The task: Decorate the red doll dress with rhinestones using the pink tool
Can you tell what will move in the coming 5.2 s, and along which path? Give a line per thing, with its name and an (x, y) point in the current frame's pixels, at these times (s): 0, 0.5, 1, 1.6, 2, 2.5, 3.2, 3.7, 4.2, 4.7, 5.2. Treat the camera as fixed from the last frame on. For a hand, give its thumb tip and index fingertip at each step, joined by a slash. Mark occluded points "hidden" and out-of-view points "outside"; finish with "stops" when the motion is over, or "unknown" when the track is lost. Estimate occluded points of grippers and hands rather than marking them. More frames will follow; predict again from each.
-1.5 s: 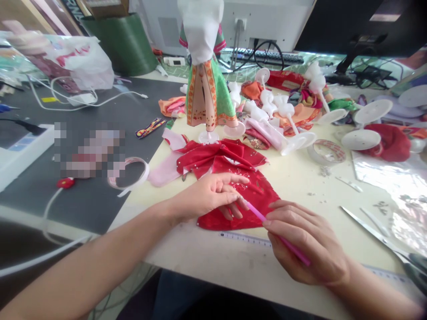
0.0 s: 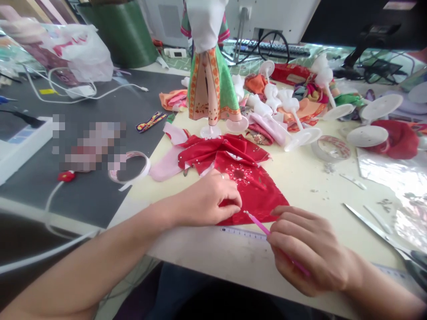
pink rhinestone picker pen: (276, 242) (268, 238) (267, 239) (287, 232) (293, 218) (394, 187) (374, 190) (376, 189) (376, 209) (281, 228) (254, 233)
left hand: (238, 208)/(238, 212) (239, 208)/(238, 214) (245, 211)/(243, 215) (240, 204)/(241, 211) (246, 207)/(245, 211) (237, 182)/(240, 174) (234, 175)/(239, 168) (235, 176)/(239, 170) (233, 169)/(238, 169) (221, 200)/(225, 201) (220, 239)/(219, 241)
right hand: (282, 244)/(269, 249) (277, 249)/(266, 255) (277, 249)/(267, 256) (292, 236)/(281, 240) (307, 231)/(296, 234) (397, 179)/(386, 187) (370, 179)/(368, 193) (372, 181)/(368, 192) (371, 199)/(365, 213) (288, 226)/(286, 236) (257, 239)/(253, 244)

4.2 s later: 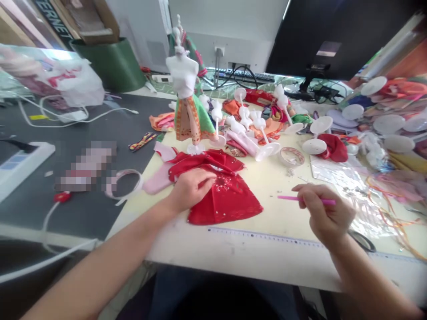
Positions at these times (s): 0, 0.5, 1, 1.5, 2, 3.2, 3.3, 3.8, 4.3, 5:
pink rhinestone picker pen: (306, 200) (244, 219) (229, 227) (226, 230) (226, 229) (228, 227) (229, 227) (230, 227) (234, 225) (243, 220)
left hand: (213, 179)/(217, 179) (202, 203)/(206, 205) (205, 236)/(204, 238) (204, 236)/(204, 236) (206, 239)/(206, 237) (207, 240)/(207, 236) (207, 240)/(207, 235) (207, 239)/(211, 232) (206, 240)/(211, 231) (208, 238)/(215, 228)
right hand: (302, 194)/(301, 204) (249, 218)/(247, 225) (231, 231)/(227, 235) (227, 232)/(223, 234) (226, 231)/(223, 234) (231, 229)/(224, 233) (232, 228)/(225, 232) (232, 228)/(226, 231) (237, 229)/(231, 230) (244, 223)/(242, 226)

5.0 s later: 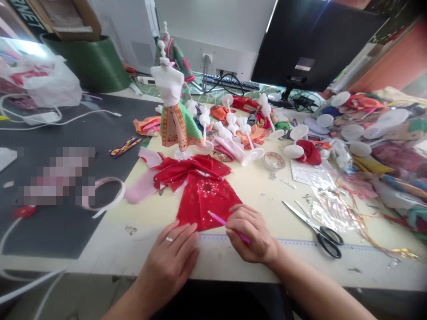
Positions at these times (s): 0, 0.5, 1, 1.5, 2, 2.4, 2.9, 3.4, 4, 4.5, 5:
pink rhinestone picker pen: (228, 227) (297, 200) (289, 199) (290, 199) (294, 198) (247, 233) (222, 240) (222, 238) (221, 238) (229, 240) (215, 242)
left hand: (194, 247)/(201, 236) (193, 239)/(196, 230) (193, 241)/(199, 232) (193, 241)/(199, 232) (193, 242)/(200, 234) (199, 258)/(204, 249) (199, 263)/(202, 253) (196, 259)/(198, 255) (201, 258)/(201, 251) (206, 260)/(204, 245) (189, 245)/(189, 247)
right hand: (229, 230)/(227, 232) (300, 193)/(297, 202) (291, 193)/(292, 203) (292, 193)/(292, 202) (295, 194)/(293, 202) (249, 233)/(244, 239) (223, 242)/(218, 246) (224, 241)/(217, 244) (222, 240)/(216, 243) (229, 242)/(223, 246) (215, 248)/(209, 245)

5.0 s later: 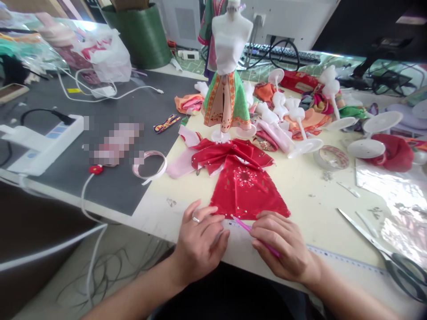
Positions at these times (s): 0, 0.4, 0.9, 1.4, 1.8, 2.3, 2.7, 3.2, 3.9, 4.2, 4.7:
pink rhinestone picker pen: (257, 236) (248, 235) (256, 232) (253, 229) (252, 230) (255, 224) (255, 223) (255, 220) (263, 218) (264, 218) (261, 222)
left hand: (225, 230)/(226, 231) (226, 230)/(226, 231) (225, 231)/(227, 232) (228, 235)/(229, 233) (229, 234)/(229, 232) (231, 235)/(232, 230) (231, 236)/(233, 230) (233, 236)/(234, 229) (230, 235)/(233, 226) stops
right hand: (256, 241)/(251, 237) (249, 244)/(244, 240) (256, 240)/(251, 234) (254, 236)/(249, 231) (253, 236)/(248, 231) (255, 228)/(250, 224) (257, 228)/(252, 224) (257, 222)/(253, 220) (266, 220)/(261, 217) (267, 220)/(262, 217) (263, 224)/(258, 223)

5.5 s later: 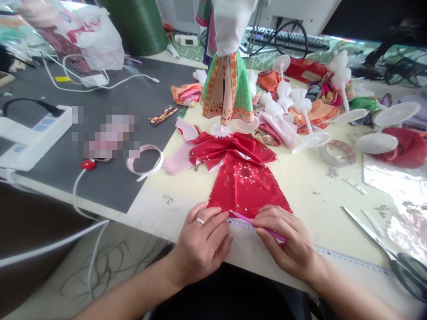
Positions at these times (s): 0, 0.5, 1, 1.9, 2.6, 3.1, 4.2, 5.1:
pink rhinestone picker pen: (257, 225) (259, 224) (261, 225) (256, 225) (256, 225) (261, 224) (291, 229) (264, 239)
left hand: (229, 233)/(231, 227) (229, 233)/(231, 228) (228, 233)/(231, 228) (229, 233)/(231, 228) (231, 234)/(232, 227) (230, 234)/(231, 229) (225, 231)/(236, 214) (223, 225)/(233, 202)
right hand: (259, 230)/(254, 227) (261, 229)/(253, 224) (262, 228)/(254, 225) (257, 231)/(251, 227) (257, 231)/(252, 226) (262, 228)/(255, 224) (290, 233)/(288, 232) (262, 244)/(257, 239)

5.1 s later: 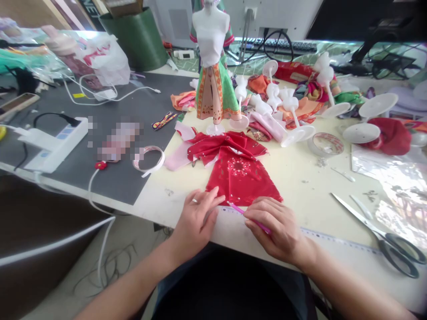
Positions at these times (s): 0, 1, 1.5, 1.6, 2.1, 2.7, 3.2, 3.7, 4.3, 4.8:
pink rhinestone picker pen: (250, 218) (247, 216) (251, 221) (251, 223) (253, 228) (257, 231) (254, 247) (246, 253) (248, 249) (248, 247)
left hand: (216, 211)/(223, 189) (217, 213)/(223, 190) (214, 204)/(220, 196) (217, 203)/(222, 203) (217, 200)/(221, 207) (220, 207)/(226, 207) (208, 218)/(214, 217) stops
right hand: (249, 223)/(244, 218) (246, 220)/(242, 215) (253, 229)/(247, 222) (253, 232)/(246, 225) (256, 235)/(248, 230) (259, 240)/(251, 234) (259, 252)/(249, 253) (251, 260)/(241, 260) (253, 255)/(243, 256) (251, 253)/(243, 253)

